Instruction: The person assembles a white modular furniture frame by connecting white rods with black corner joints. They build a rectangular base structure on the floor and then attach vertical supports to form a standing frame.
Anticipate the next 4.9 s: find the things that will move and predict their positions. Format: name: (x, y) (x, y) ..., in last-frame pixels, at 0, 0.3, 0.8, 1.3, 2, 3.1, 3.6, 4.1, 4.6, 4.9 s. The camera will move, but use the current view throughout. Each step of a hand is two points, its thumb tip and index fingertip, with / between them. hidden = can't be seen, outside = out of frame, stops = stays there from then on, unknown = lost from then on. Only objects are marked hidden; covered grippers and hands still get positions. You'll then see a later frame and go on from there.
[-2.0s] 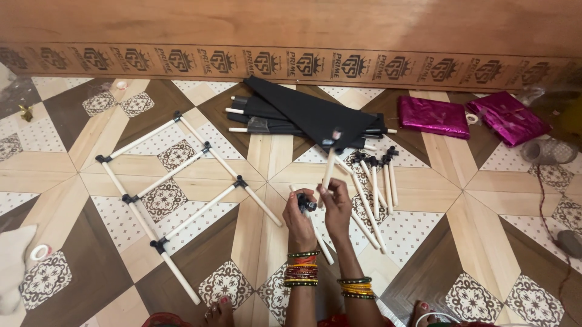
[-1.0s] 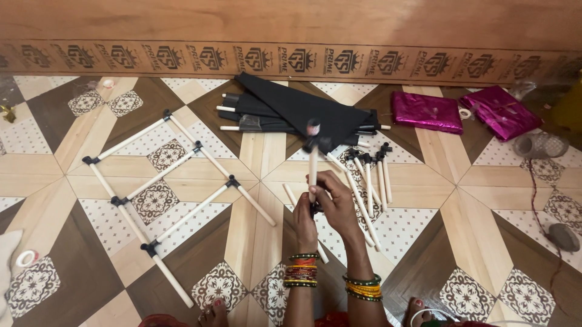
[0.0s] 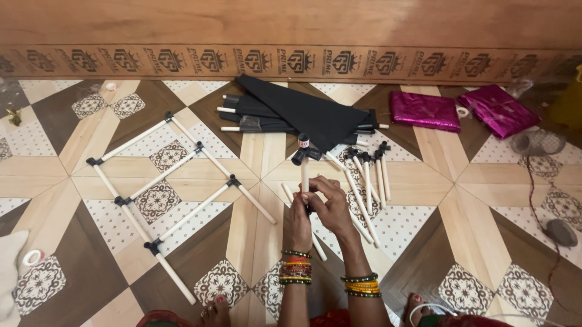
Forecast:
white rod with red-stickered black joint: (305, 175) (308, 168) (278, 184) (285, 200) stops
white rod with black joint: (307, 213) (309, 208) (323, 255) (318, 273) stops
white rod with black joint: (368, 185) (368, 185) (368, 185) (366, 174) (377, 170) (309, 202) (311, 220) (274, 235) (292, 240) (290, 239)
white rod with black joint: (380, 181) (380, 181) (380, 181) (380, 181) (381, 170) (309, 194) (310, 201) (319, 187) (308, 193) (308, 198)
white rod with black joint: (386, 174) (386, 174) (386, 174) (386, 174) (384, 166) (326, 199) (317, 202) (327, 191) (312, 193) (311, 195)
left hand: (295, 199)/(312, 197) (295, 191)/(308, 190) (285, 204)/(298, 206) (298, 220)/(291, 220) (298, 220)/(284, 215) (316, 194)/(313, 187) (311, 204)/(313, 198) (255, 215)/(253, 217) (288, 219)/(287, 218) (287, 222)/(277, 216)
right hand: (306, 196)/(305, 187) (307, 190)/(303, 182) (368, 191)/(373, 183) (364, 200)/(371, 195) (375, 192)/(388, 190) (320, 232)/(318, 220) (317, 227)/(317, 226) (327, 216)/(329, 212) (320, 219)/(325, 218) (321, 224)/(326, 221)

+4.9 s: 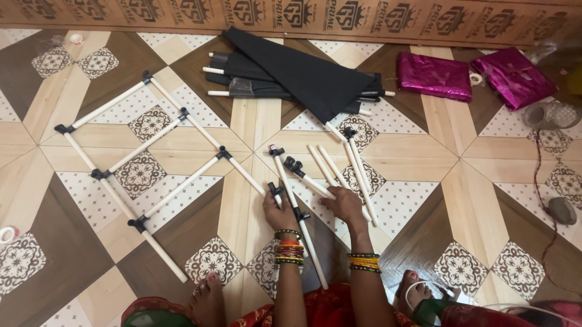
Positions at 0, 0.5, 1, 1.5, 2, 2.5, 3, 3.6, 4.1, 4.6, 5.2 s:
white rod with red-stickered black joint: (286, 182) (286, 182) (286, 182) (292, 178) (299, 162) (290, 145) (301, 124) (310, 153) (309, 176) (316, 165) (343, 128)
white rod with black joint: (313, 253) (313, 253) (313, 253) (320, 251) (309, 240) (304, 241) (291, 231) (299, 225) (287, 191) (283, 196) (283, 196)
white rod with black joint: (289, 223) (285, 224) (285, 221) (278, 211) (278, 211) (278, 211) (278, 211) (278, 211) (271, 196) stops
white rod with black joint: (310, 182) (310, 186) (315, 180) (304, 184) (304, 184) (304, 184) (304, 184) (304, 184) (304, 184) (306, 180) (315, 193)
left hand: (284, 197)/(273, 191) (282, 197)/(277, 190) (281, 195)/(274, 190) (316, 209)/(299, 202) (311, 208)/(302, 210) (293, 202)/(302, 219) (296, 194)/(297, 204) (291, 192)/(299, 192) (287, 183)/(272, 169) (310, 179)/(306, 167) (323, 189)/(326, 183)
right hand: (321, 201)/(326, 198) (324, 203)/(330, 200) (326, 202)/(332, 204) (301, 193)/(306, 191) (297, 163)/(293, 173) (301, 142)/(297, 161) (298, 130)/(301, 143) (304, 165)/(311, 166) (306, 193)/(312, 191) (316, 181)/(310, 178) (340, 141)/(333, 126)

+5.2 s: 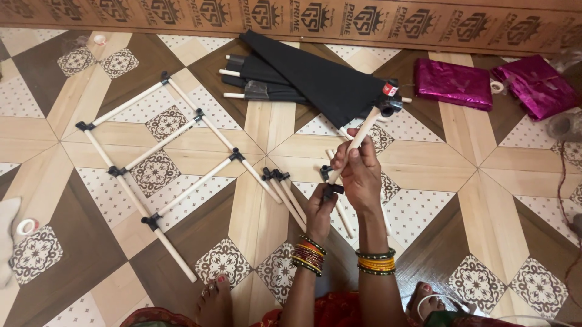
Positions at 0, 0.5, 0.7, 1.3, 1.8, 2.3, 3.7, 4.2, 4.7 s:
white rod with red-stickered black joint: (360, 136) (341, 131) (341, 130) (319, 146) (310, 153) (305, 174) (312, 169) stops
white rod with black joint: (294, 200) (294, 200) (294, 200) (294, 200) (294, 200) (294, 200) (302, 186) (287, 170) (289, 167)
white rod with black joint: (286, 201) (286, 201) (286, 201) (286, 201) (286, 201) (286, 201) (293, 192) (281, 177) (284, 174)
white rod with black joint: (327, 200) (328, 202) (327, 201) (317, 206) (322, 220) (325, 231) (336, 244) stops
white rod with black joint: (340, 207) (340, 207) (340, 207) (340, 207) (340, 207) (342, 196) (338, 190) (349, 194) (344, 195)
left hand: (335, 195)/(338, 190) (338, 194)/(338, 193) (337, 195)/(334, 193) (284, 238)/(280, 230) (227, 283)/(218, 277) (229, 281)/(219, 275) (300, 182)/(295, 182) (286, 175)/(280, 163) (292, 172)/(284, 162)
right hand: (355, 148)/(348, 132) (351, 147)/(335, 152) (340, 149)/(333, 154) (309, 159)/(307, 162) (299, 171)/(299, 171) (334, 181)/(334, 178) (325, 191)/(326, 182) (331, 194)/(332, 184) (324, 193)/(326, 182)

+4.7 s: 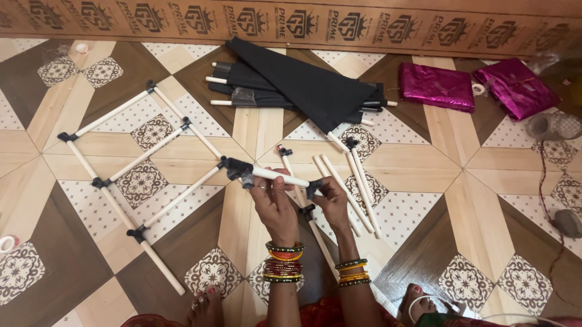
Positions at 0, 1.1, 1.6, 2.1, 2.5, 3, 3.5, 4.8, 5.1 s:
white rod with red-stickered black joint: (291, 173) (291, 173) (291, 173) (291, 173) (291, 173) (291, 173) (291, 173) (287, 173) (285, 183)
white rod with black joint: (271, 175) (298, 163) (291, 136) (296, 145) (311, 149) (336, 168) (309, 170) (316, 183) (316, 183)
white rod with black joint: (268, 182) (272, 208) (272, 208) (272, 208) (272, 208) (272, 208) (272, 208) (269, 197) (274, 198)
white rod with black joint: (324, 247) (324, 247) (324, 247) (324, 247) (324, 247) (324, 247) hidden (313, 236) (316, 239)
white rod with black joint: (326, 202) (327, 200) (319, 216) (319, 219) (324, 233) (333, 243) (335, 262) (348, 252) (348, 252)
left hand: (278, 179)/(270, 169) (304, 164)/(294, 160) (314, 178)/(304, 170) (312, 184)/(316, 175) (325, 191)/(325, 187) (339, 203)/(341, 210) (329, 206)/(331, 212) (281, 207)/(269, 207) (276, 198)/(275, 196)
right hand: (312, 198)/(314, 187) (313, 194)/(321, 187) (309, 199)/(315, 193) (310, 204)/(312, 184) (353, 167)/(350, 159) (344, 134)/(339, 157) (304, 150)/(302, 166) (297, 198)/(302, 192) (294, 207)/(300, 198)

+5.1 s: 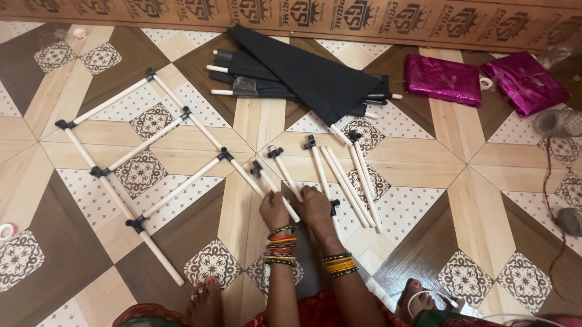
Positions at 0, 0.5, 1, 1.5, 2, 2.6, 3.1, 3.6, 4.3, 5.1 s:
white rod with red-stickered black joint: (288, 178) (285, 170) (298, 178) (299, 178) (299, 179) (292, 179) (291, 209) (286, 198) (272, 172) (266, 177)
white rod with black joint: (276, 193) (173, 133) (173, 105) (184, 102) (196, 80) (230, 56) (221, 115) (218, 106) (191, 91) (193, 83)
white rod with black joint: (318, 234) (344, 217) (350, 214) (349, 214) hidden hidden (344, 249) (333, 254) (337, 244) (326, 242)
left hand: (278, 192)/(277, 190) (199, 139)/(184, 126) (203, 116)/(188, 94) (208, 115)/(194, 92) (233, 105)/(224, 86) (256, 89)/(250, 83) (124, 8)/(168, 25) (153, 16)/(182, 38) (265, 121)/(240, 118) (239, 122)/(250, 135)
right hand: (295, 202)/(302, 193) (307, 187)/(307, 179) (310, 184)/(315, 178) (310, 186)/(314, 180) (305, 187)/(312, 187) (296, 194)/(302, 198) (298, 207)/(291, 209) (293, 204)/(298, 198) (290, 187)/(290, 178) (281, 204)/(277, 205)

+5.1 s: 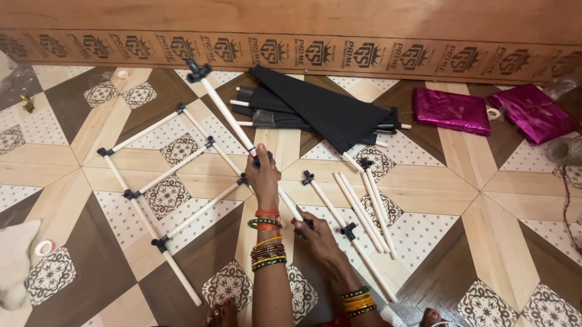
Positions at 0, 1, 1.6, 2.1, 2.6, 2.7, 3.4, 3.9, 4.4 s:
white rod with red-stickered black joint: (283, 193) (288, 196) (300, 211) (305, 222) stops
white rod with black joint: (327, 203) (327, 203) (327, 203) (327, 203) (342, 185) (345, 183) (358, 218) (397, 294) (426, 321)
white rod with black joint: (224, 111) (254, 149) (265, 167) (279, 168) stops
white rod with black joint: (338, 261) (341, 264) (350, 268) (342, 292) stops
white rod with black joint: (373, 267) (373, 267) (373, 267) (373, 267) (371, 251) (368, 252) (376, 288) outside outside
white rod with black joint: (376, 193) (376, 193) (376, 191) (369, 189) (400, 179) (390, 171) (393, 112) (390, 96) (399, 117)
left hand: (260, 145)/(270, 156) (295, 195)/(300, 198) (306, 209)/(297, 211) (305, 211)/(299, 219) (332, 192)/(321, 194) (333, 193)/(325, 195) (308, 185)/(339, 170) (355, 183)/(354, 160) (373, 191)/(366, 162)
right hand: (295, 223)/(292, 225) (320, 215)/(319, 216) (378, 215)/(384, 204) (366, 210)/(374, 216) (391, 204)/(386, 210) (384, 200)/(377, 203) (358, 149)/(355, 139) (364, 137)/(359, 128) (369, 159)/(375, 147)

